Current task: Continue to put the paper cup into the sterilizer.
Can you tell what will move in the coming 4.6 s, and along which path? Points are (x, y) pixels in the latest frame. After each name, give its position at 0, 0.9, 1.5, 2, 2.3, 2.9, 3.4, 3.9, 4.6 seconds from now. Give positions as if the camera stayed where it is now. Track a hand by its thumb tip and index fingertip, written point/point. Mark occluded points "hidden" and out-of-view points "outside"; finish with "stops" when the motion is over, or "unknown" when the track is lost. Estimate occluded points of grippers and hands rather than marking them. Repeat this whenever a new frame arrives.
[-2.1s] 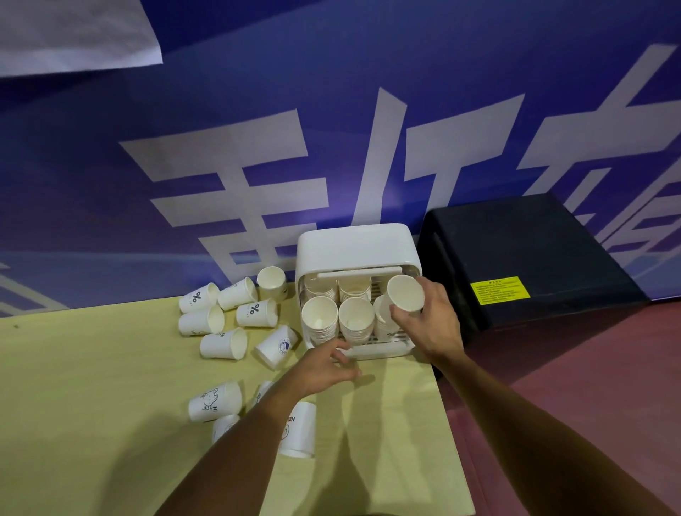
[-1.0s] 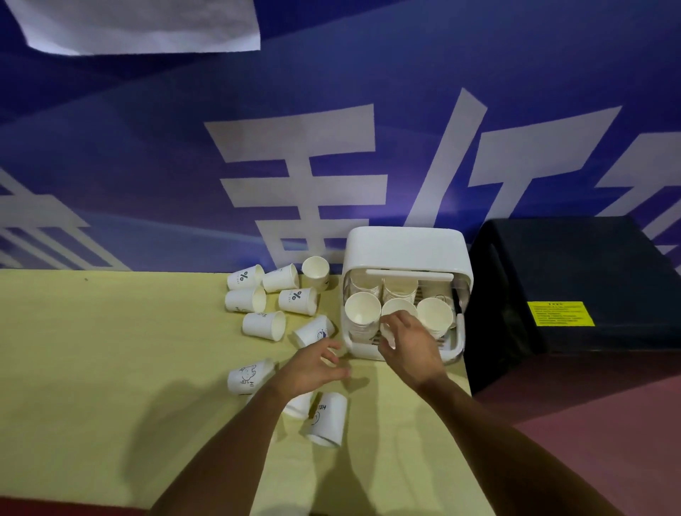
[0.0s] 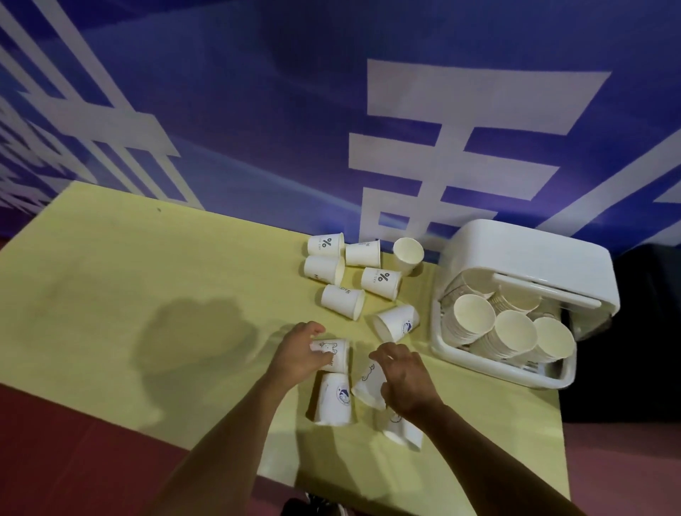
paper cup with cartoon drawing: (329, 355) (331, 339) (378, 312) (468, 315) (478, 332) (483, 351) (511, 355) (562, 341) (560, 336)
paper cup with round doodle: (372, 384) (367, 361) (460, 363) (602, 353) (588, 338) (580, 350) (594, 352) hidden hidden
left hand: (329, 359)/(323, 334) (338, 353)/(329, 329) (390, 336)/(379, 305) (498, 345)/(478, 303) (511, 366)/(498, 325) (519, 380)/(500, 344) (544, 385)/(520, 351) (509, 368)/(493, 341) (504, 360)/(484, 341)
right hand: (396, 393)/(375, 361) (374, 382)/(375, 346) (447, 381)/(467, 347) (573, 363)/(607, 347) (561, 350)/(593, 333) (564, 357)/(584, 338) (548, 374)/(551, 357) (583, 358)/(612, 336) (566, 350)/(598, 327)

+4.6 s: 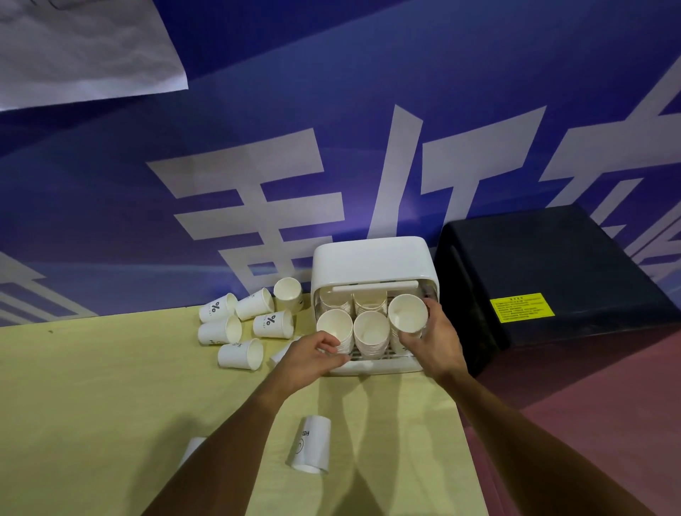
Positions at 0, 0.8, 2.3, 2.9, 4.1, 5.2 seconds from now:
paper cup with smiley and lettering: (313, 445) (313, 445) (305, 464) (358, 423) (414, 395) (407, 416)
paper cup with blue logo: (195, 448) (195, 448) (187, 461) (204, 452) (275, 399) (350, 402)
left hand: (350, 358)/(341, 347) (332, 369)/(326, 360) (203, 460)/(191, 444) (218, 459)/(197, 434) (281, 395)/(256, 382) (353, 420)/(347, 389)
right hand: (397, 331)/(416, 302) (381, 347)/(386, 325) (284, 443)/(273, 428) (318, 445)/(290, 447) (358, 426)/(353, 405) (411, 429)/(421, 399)

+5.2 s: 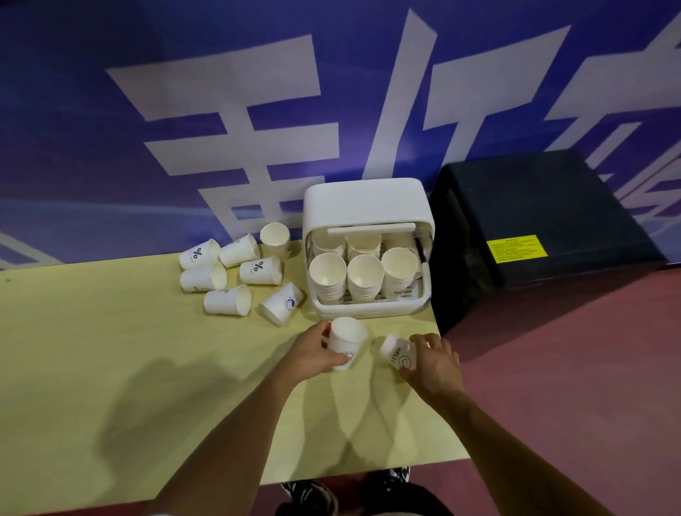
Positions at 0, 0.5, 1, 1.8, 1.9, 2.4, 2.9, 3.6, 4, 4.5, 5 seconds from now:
paper cup with smiley and lettering: (400, 353) (398, 353) (425, 282) (402, 259) (399, 261) stops
paper cup with blue logo: (346, 342) (350, 341) (360, 304) (344, 293) (344, 293) (357, 286) (394, 250) (364, 271) stops
left hand: (349, 358)/(342, 330) (352, 361)/(344, 332) (366, 319)/(354, 295) (351, 305)/(338, 286) (351, 306)/(338, 285) (369, 299)/(352, 281) (361, 311)/(346, 292) (328, 325)/(312, 316) (272, 321)/(262, 313) (238, 303)/(231, 283) (231, 315)/(233, 284)
right hand: (403, 365)/(412, 339) (399, 374)/(417, 348) (410, 293)/(441, 261) (394, 272)/(415, 235) (394, 277)/(416, 237) (364, 287)/(374, 277) (380, 263)/(402, 235) (357, 283)/(369, 246) (296, 315)/(290, 285) (275, 320)/(267, 292) (273, 314)/(260, 293)

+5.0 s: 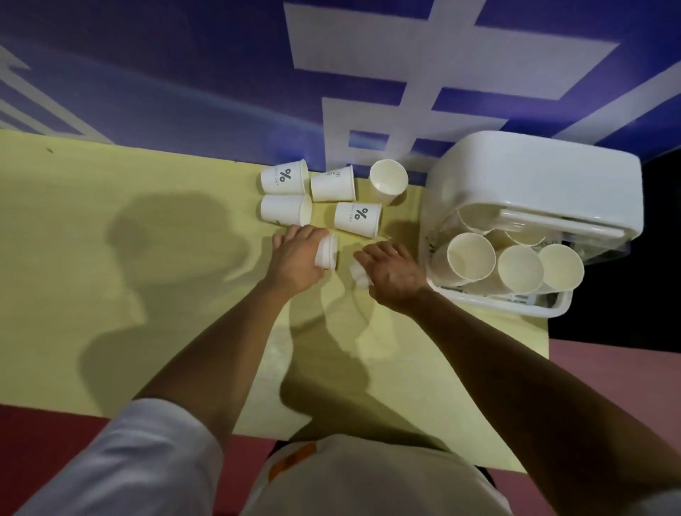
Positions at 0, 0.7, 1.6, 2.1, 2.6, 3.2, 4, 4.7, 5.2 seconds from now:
paper cup with blue logo: (364, 271) (441, 253) (554, 272) (529, 272) (519, 275) stops
white paper cup with small print: (320, 250) (385, 224) (490, 250) (471, 254) (471, 261) stops
paper cup with percent sign: (359, 219) (359, 219) (359, 219) (359, 219) (359, 219) (359, 219) (358, 219) (359, 227) (392, 232)
white paper cup with small print: (285, 210) (285, 210) (285, 210) (285, 210) (285, 210) (285, 210) (291, 214) (296, 218) (333, 208)
left hand: (321, 270)/(326, 231) (405, 255)/(377, 212) (519, 280)/(489, 231) (495, 286)/(470, 237) (485, 285)/(452, 231) (340, 251)/(311, 210) (297, 228)/(285, 197) (298, 238)/(290, 204) (343, 236)/(313, 204)
right hand: (372, 283)/(359, 253) (425, 275)/(460, 231) (546, 288)/(586, 254) (523, 289)/(563, 257) (511, 281)/(551, 238) (370, 261)/(405, 221) (353, 238)/(376, 207) (352, 248)/(377, 217) (380, 249)/(426, 205)

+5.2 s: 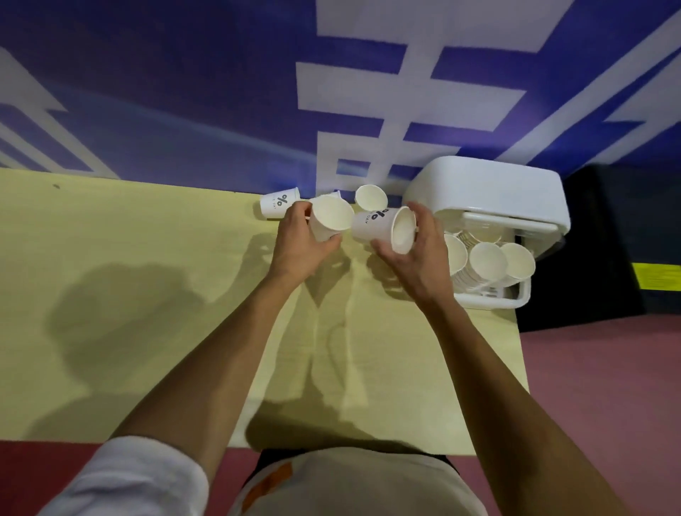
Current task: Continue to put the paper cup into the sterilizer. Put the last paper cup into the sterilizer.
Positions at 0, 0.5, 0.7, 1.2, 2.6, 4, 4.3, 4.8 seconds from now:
paper cup with percent sign: (384, 228) (541, 237) (566, 251) (531, 259) (520, 260) stops
white paper cup with small print: (330, 218) (459, 217) (500, 236) (499, 254) hidden (488, 264) stops
paper cup with percent sign: (280, 203) (280, 203) (280, 203) (280, 203) (280, 203) (289, 206) (287, 211) (286, 218)
paper cup with black lettering: (331, 195) (331, 195) (331, 195) (331, 195) (331, 195) (319, 210) (315, 214) (336, 218)
left hand: (342, 236)/(315, 213) (484, 240)/(452, 201) (529, 262)/(497, 218) (528, 275)/(499, 237) (451, 266)/(429, 227) (283, 223)/(285, 190) (284, 225)/(284, 196) (289, 235)/(281, 203)
right hand: (376, 241)/(409, 205) (536, 251)/(593, 209) (563, 267)/(608, 228) (533, 275)/(565, 237) (466, 274)/(468, 246) (329, 226)/(327, 204) (315, 228)/(322, 205) (329, 234)/(346, 209)

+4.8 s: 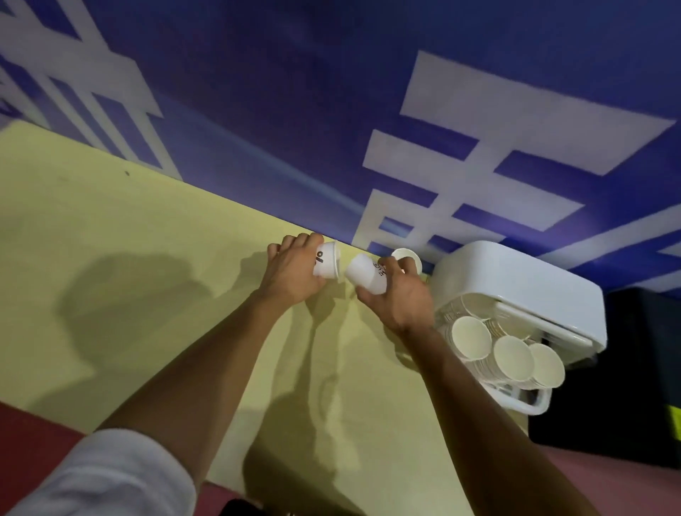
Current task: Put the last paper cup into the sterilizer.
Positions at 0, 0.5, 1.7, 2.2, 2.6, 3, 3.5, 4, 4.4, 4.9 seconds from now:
paper cup with percent sign: (321, 260) (428, 290) (501, 331) (490, 337) (480, 339) (473, 342) stops
paper cup with black lettering: (369, 273) (490, 312) (552, 369) stops
left hand: (319, 276)/(321, 243) (434, 318)/(418, 271) (518, 360)/(497, 314) (500, 365)/(486, 325) (488, 364)/(474, 317) (479, 363)/(464, 315) (443, 340)/(423, 296) (357, 310)/(336, 273) (337, 303)/(321, 275) (339, 300)/(325, 275)
right hand: (358, 287)/(381, 266) (480, 327)/(527, 290) (555, 389)/(591, 357) (552, 388)/(592, 368) (554, 385)/(584, 370) (538, 377)/(555, 358) (481, 349)/(498, 320) (394, 306)/(419, 280) (385, 280)/(417, 258) (390, 270)/(414, 260)

